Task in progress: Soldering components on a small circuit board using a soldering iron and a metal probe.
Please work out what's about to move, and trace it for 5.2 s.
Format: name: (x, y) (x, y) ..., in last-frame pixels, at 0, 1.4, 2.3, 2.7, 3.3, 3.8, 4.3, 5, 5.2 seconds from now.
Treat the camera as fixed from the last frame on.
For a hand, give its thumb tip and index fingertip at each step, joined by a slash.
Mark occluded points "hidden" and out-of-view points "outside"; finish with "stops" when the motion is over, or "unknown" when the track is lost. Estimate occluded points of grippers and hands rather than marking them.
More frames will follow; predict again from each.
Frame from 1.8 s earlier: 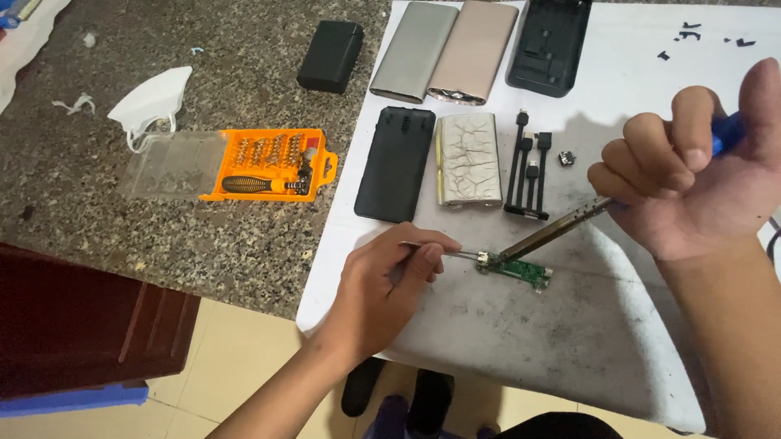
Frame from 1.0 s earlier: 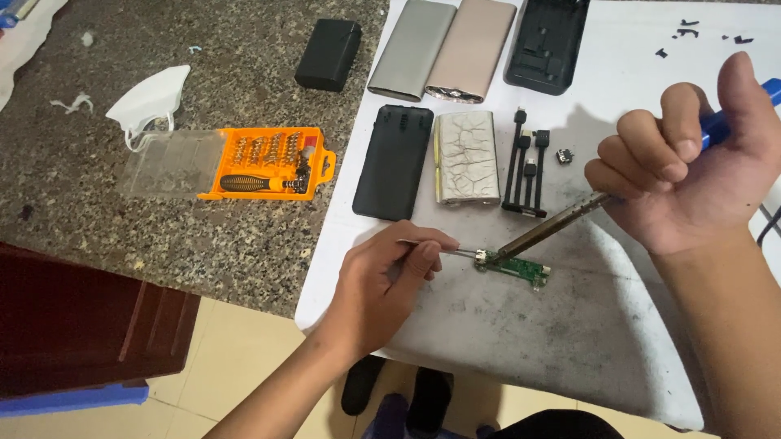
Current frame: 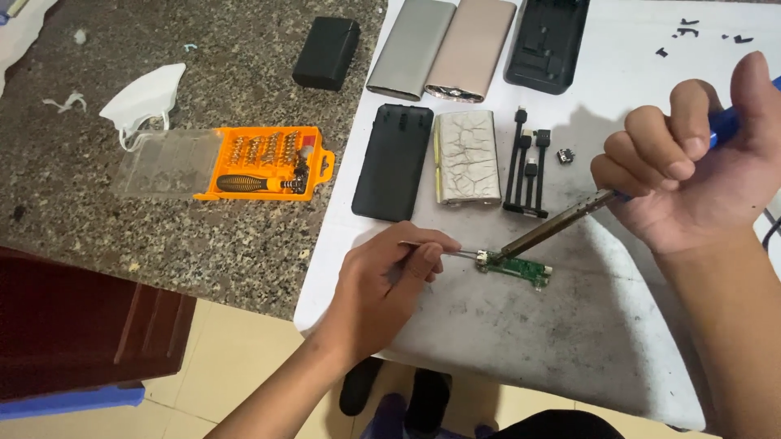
blue-handled soldering iron: (617, 194) (621, 190) (625, 186) (630, 184) (626, 189) stops
right hand: (749, 61)/(696, 159) (752, 55)/(702, 155) (766, 56)/(708, 154) (778, 56)/(718, 150) (772, 59)/(708, 158) stops

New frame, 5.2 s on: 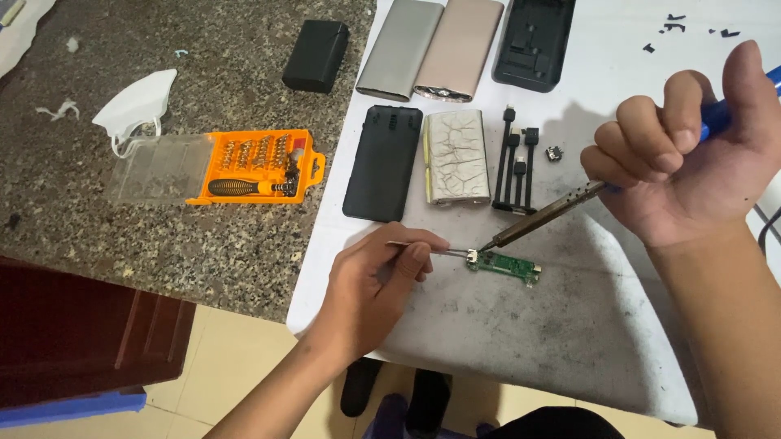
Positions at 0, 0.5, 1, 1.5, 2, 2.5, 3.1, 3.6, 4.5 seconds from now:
blue-handled soldering iron: (608, 185) (609, 184) (609, 185) (609, 184) (610, 184) (609, 185) (609, 185) (609, 184) (637, 179)
right hand: (745, 49)/(684, 151) (743, 51)/(683, 152) (738, 51)/(685, 149) (740, 48)/(687, 150) (738, 51)/(685, 149) (736, 50)/(687, 149) (738, 50)/(685, 149) (736, 50)/(687, 149) (763, 34)/(715, 134)

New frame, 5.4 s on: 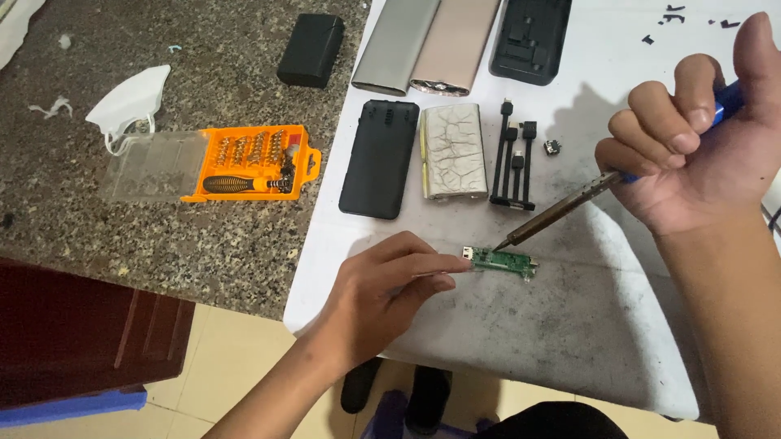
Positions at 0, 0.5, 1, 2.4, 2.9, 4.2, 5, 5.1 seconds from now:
blue-handled soldering iron: (624, 176) (618, 178) (625, 170) (627, 159) (633, 166) stops
small green circuit board: (500, 260) (501, 250) (501, 252) (491, 246) stops
left hand: (450, 280)/(464, 263) (455, 288)/(465, 261) (458, 290)/(469, 266) (460, 294)/(473, 270) (454, 282)/(464, 258) (454, 280)/(466, 262) (441, 266)/(455, 251) (441, 266)/(457, 250)
right hand: (754, 28)/(701, 131) (744, 27)/(694, 133) (763, 26)/(706, 128) (762, 27)/(714, 119) (760, 26)/(716, 123) stops

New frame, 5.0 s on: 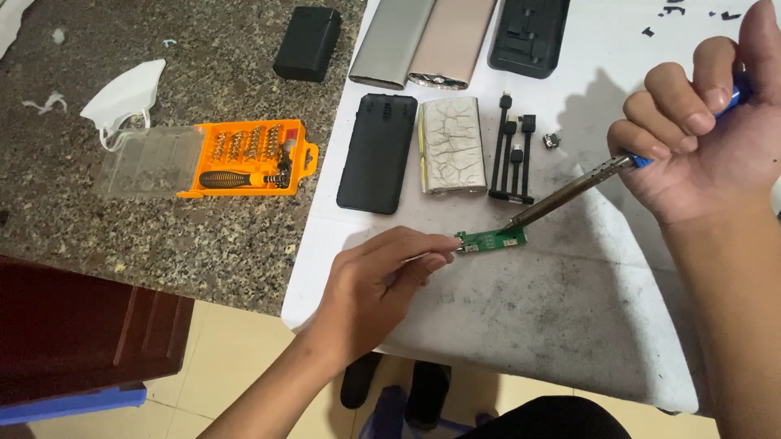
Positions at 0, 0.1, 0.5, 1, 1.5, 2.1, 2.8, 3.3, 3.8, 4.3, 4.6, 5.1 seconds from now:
thin metal tweezers: (430, 254) (430, 254) (432, 255) (430, 254) (440, 253) (437, 244) (436, 238) (438, 242) (432, 237) stops
left hand: (439, 260)/(453, 245) (438, 260)/(454, 244) (442, 262)/(456, 245) (435, 261)/(455, 246) (446, 258)/(463, 252) (443, 245)/(462, 240) (450, 249)/(465, 234) (446, 250)/(465, 234) (442, 241)/(460, 234) (426, 246)/(460, 237) (422, 235)/(446, 234) (426, 238)/(451, 235)
right hand: (761, 13)/(717, 115) (762, 11)/(718, 116) (750, 10)/(712, 112) (723, 10)/(712, 106) (701, 19)/(703, 112) (727, 10)/(720, 104) stops

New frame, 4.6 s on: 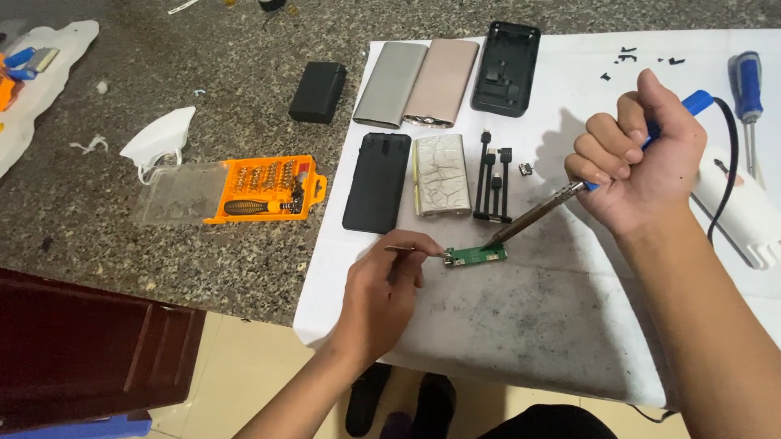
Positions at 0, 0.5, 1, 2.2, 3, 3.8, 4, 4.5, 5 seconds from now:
thin metal tweezers: (415, 251) (418, 253) (426, 256) stops
left hand: (415, 253)/(434, 252) (419, 256)/(438, 252) (428, 260)/(442, 258) (430, 258)/(446, 257) stops

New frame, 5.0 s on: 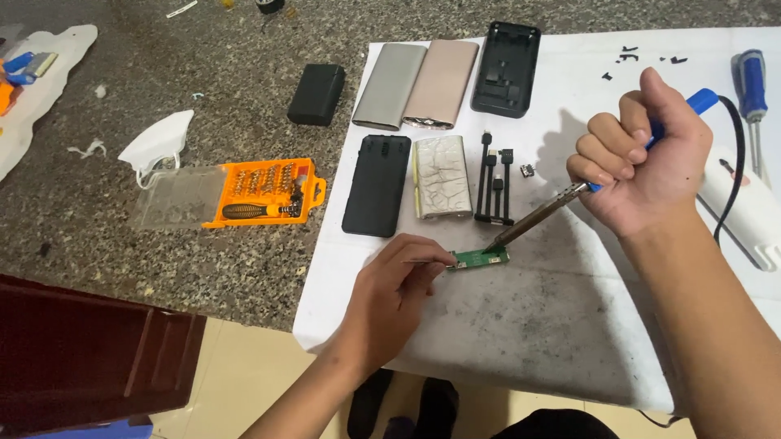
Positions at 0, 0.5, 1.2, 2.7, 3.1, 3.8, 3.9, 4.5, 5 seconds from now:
thin metal tweezers: (428, 263) (428, 262) (426, 261) (419, 274) (417, 279) (416, 278) (414, 278) (416, 275) (410, 264)
left hand: (434, 264)/(451, 260) (433, 265)/(450, 261) (434, 263)/(446, 256) (447, 271)/(445, 255) (448, 272)/(439, 253) (436, 265)/(438, 253) (434, 265)/(435, 251) (448, 273)/(441, 256) (440, 267)/(432, 257)

